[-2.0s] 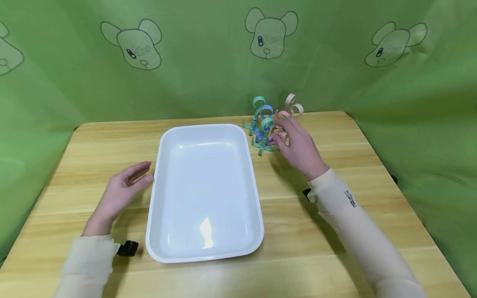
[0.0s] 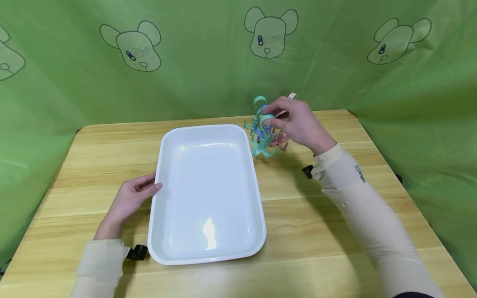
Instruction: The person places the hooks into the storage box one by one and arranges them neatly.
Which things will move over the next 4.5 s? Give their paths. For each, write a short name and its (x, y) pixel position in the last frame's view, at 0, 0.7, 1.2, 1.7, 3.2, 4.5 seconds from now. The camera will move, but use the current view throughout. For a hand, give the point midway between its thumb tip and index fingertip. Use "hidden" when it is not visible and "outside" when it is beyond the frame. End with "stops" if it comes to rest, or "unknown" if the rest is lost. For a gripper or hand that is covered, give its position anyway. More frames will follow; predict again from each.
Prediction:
green plastic four-prong hook: (264, 137) (252, 135) (227, 139) (209, 143) (194, 151) (194, 150)
right hand: (276, 119) (260, 115) (233, 121) (213, 127) (197, 136) (231, 130)

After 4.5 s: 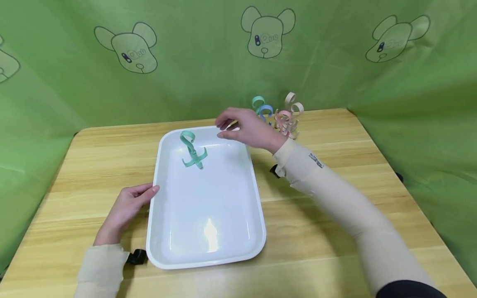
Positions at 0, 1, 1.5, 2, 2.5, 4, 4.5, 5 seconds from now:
pink plastic four-prong hook: (281, 125) (281, 125) (281, 125) (281, 125) (278, 131) (284, 125) (269, 126) (256, 133)
right hand: (229, 131) (278, 113) (295, 109) (294, 113) (293, 116) (300, 106) (285, 108) (266, 114)

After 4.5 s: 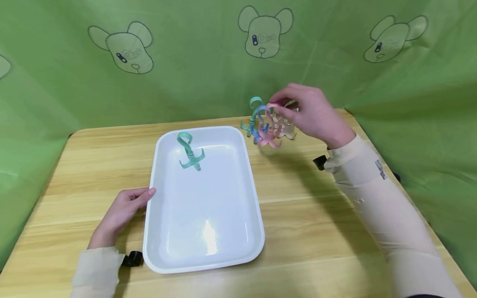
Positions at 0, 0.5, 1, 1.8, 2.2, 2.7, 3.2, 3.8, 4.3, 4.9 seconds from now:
pink plastic four-prong hook: (267, 128) (253, 135) (236, 139) (223, 144) (222, 147) stops
right hand: (284, 108) (264, 115) (244, 121) (230, 127) (229, 132) (229, 134) (233, 131) (247, 125) (262, 119) (285, 111)

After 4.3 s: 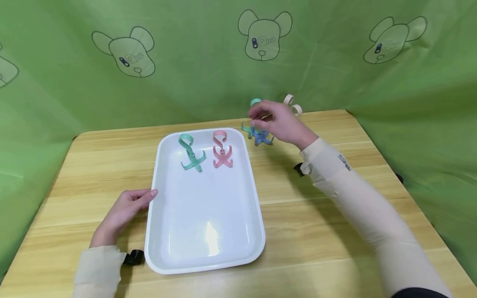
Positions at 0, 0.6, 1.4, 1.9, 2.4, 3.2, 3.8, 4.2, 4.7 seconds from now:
beige plastic four-prong hook: (296, 112) (296, 112) (296, 112) (285, 124) (284, 124) (281, 126) (280, 127) (275, 131) (269, 133)
right hand: (262, 120) (285, 112) (310, 103) (307, 108) (306, 108) (303, 107) (305, 106) (302, 109) (293, 113)

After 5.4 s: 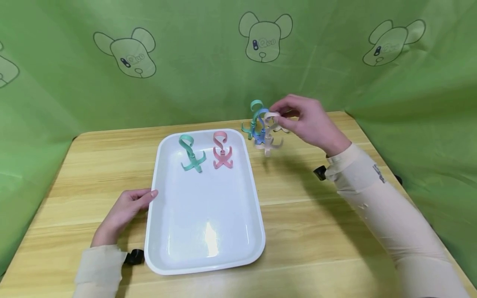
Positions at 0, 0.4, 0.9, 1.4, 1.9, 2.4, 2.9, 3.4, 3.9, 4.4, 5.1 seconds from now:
beige plastic four-prong hook: (268, 136) (261, 140) (252, 147) (243, 151) (228, 156) (218, 165) (211, 172) (203, 178) (197, 181) stops
right hand: (283, 117) (275, 121) (264, 127) (254, 131) (239, 138) (227, 148) (218, 154) (208, 162) (202, 164) (201, 166) (208, 159)

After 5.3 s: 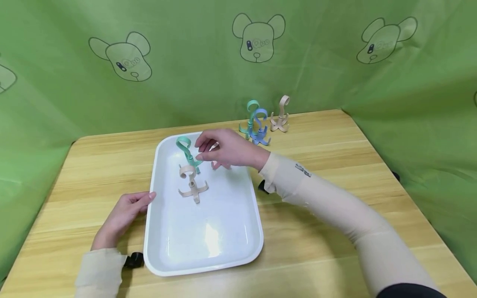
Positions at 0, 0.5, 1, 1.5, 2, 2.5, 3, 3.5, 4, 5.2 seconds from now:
right hand: (210, 153) (225, 140) (243, 130) (259, 121) (268, 115) (272, 111) (272, 112) (273, 114) (277, 111) (284, 111)

